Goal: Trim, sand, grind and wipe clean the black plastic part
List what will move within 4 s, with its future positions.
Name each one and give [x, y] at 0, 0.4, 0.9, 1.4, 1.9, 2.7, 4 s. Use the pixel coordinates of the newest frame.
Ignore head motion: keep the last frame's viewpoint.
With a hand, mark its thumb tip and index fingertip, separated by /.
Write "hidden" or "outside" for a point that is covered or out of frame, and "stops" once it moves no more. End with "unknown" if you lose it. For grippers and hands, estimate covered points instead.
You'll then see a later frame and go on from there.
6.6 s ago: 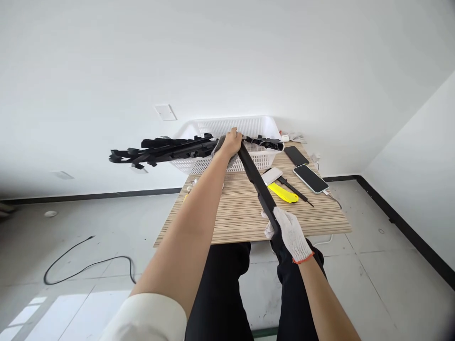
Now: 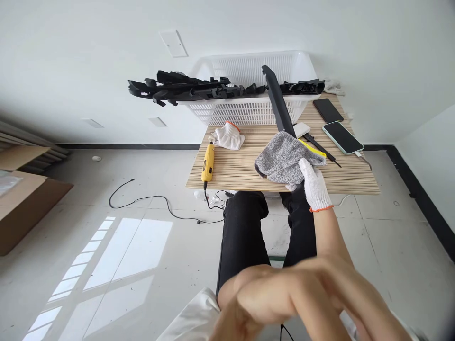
long black plastic part: [283, 118] [285, 118] [288, 118] [292, 138] [301, 181] [277, 143] [291, 136]
gray cloth: [284, 158] [288, 158] [275, 145] [242, 96] [320, 116] [302, 143] [283, 87]

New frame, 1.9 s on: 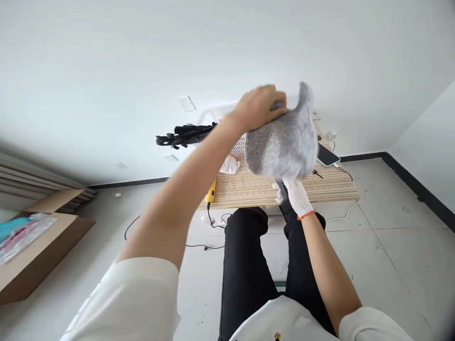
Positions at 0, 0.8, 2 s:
long black plastic part: [283, 192] [260, 164] [270, 158]
gray cloth: [283, 142] [280, 162] [265, 121]
left hand: [283, 109]/[283, 110] [265, 169]/[270, 169] [259, 120]/[255, 110]

